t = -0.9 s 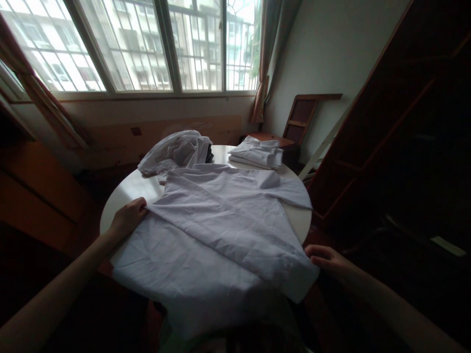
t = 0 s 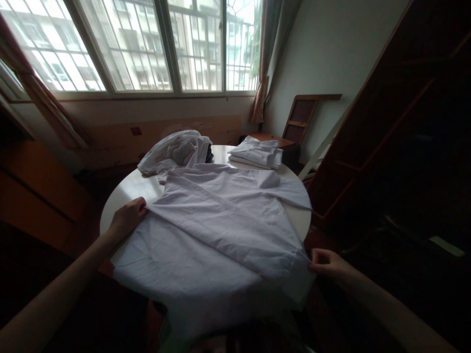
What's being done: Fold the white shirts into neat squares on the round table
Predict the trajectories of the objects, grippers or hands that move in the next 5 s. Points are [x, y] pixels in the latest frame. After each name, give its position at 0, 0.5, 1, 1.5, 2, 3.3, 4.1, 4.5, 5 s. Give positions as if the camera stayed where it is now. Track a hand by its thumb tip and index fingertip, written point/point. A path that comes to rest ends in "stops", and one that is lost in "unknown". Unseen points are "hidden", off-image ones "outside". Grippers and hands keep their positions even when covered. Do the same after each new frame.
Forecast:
left hand: [147, 208]/[145, 210] [146, 208]/[146, 208] [164, 195]/[157, 199] [147, 212]/[150, 209] [145, 210]/[149, 211] [147, 205]/[155, 204] [162, 217]/[167, 200] [164, 221]/[166, 199] [163, 210]/[166, 199]
right hand: [306, 266]/[318, 268] [309, 260]/[316, 258] [299, 252]/[311, 253] [195, 185]/[200, 183] [171, 175]/[166, 176] unknown

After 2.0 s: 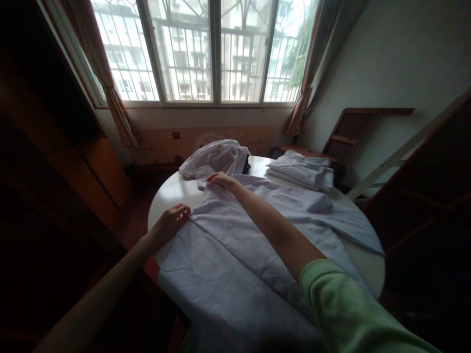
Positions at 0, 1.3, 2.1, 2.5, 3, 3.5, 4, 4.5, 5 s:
white long-sleeved shirt: [255, 253] [254, 256] [258, 258] [261, 259] [257, 259] [259, 262] [259, 260] [254, 260] [255, 260]
left hand: [187, 215]/[190, 217] [188, 210]/[195, 211] [201, 225]/[205, 207] [202, 230]/[205, 207] [203, 219]/[204, 207] [202, 217]/[204, 208] [212, 191]/[209, 191] [206, 192]/[201, 192] [206, 193]/[200, 192]

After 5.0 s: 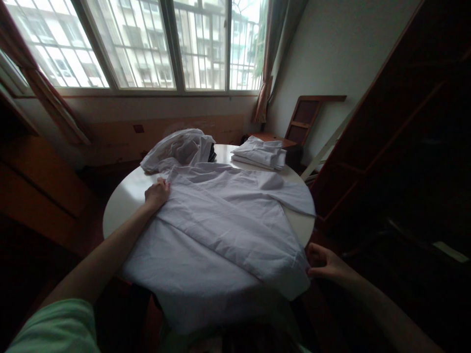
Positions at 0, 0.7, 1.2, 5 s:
left hand: [169, 184]/[164, 184] [185, 192]/[180, 184] [185, 192]/[180, 183] [158, 244]/[157, 241]
right hand: [305, 272]/[308, 261] [308, 204]/[308, 199] [321, 158]/[324, 149] unknown

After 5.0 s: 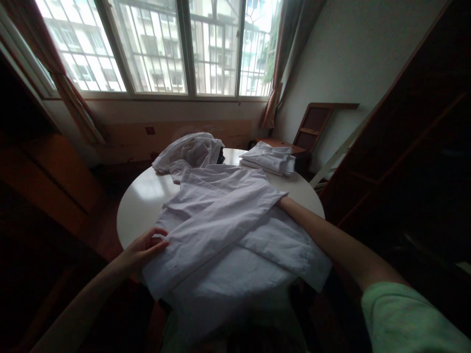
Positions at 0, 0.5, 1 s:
left hand: [169, 243]/[167, 240] [163, 254]/[162, 251] [163, 255]/[161, 255]

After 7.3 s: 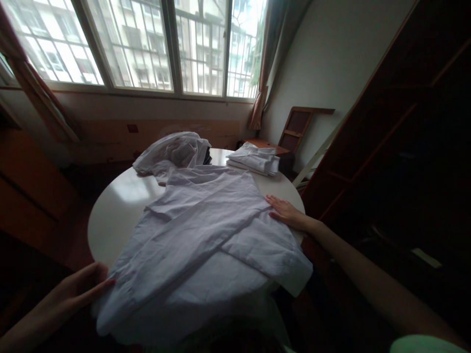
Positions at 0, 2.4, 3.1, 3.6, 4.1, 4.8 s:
left hand: [112, 281]/[107, 289] [171, 178]/[169, 184] [161, 193]/[159, 202] [159, 205]/[161, 195] [149, 204]/[153, 203] [149, 207]/[160, 204]
right hand: [267, 214]/[263, 200] [247, 177]/[251, 180] [256, 191]/[260, 193] [217, 177]/[219, 180] unknown

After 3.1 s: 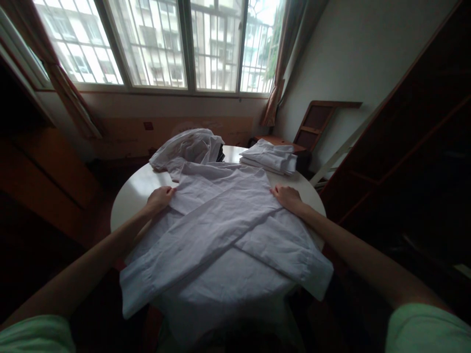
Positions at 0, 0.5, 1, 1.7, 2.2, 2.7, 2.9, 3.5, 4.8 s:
white long-sleeved shirt: [224, 236] [226, 235] [220, 232] [221, 231] [216, 230] [215, 237] [218, 238] stops
left hand: [176, 189]/[174, 197] [174, 200]/[176, 191] [165, 200]/[169, 198] stops
right hand: [271, 191]/[276, 192] [231, 175]/[233, 178] unknown

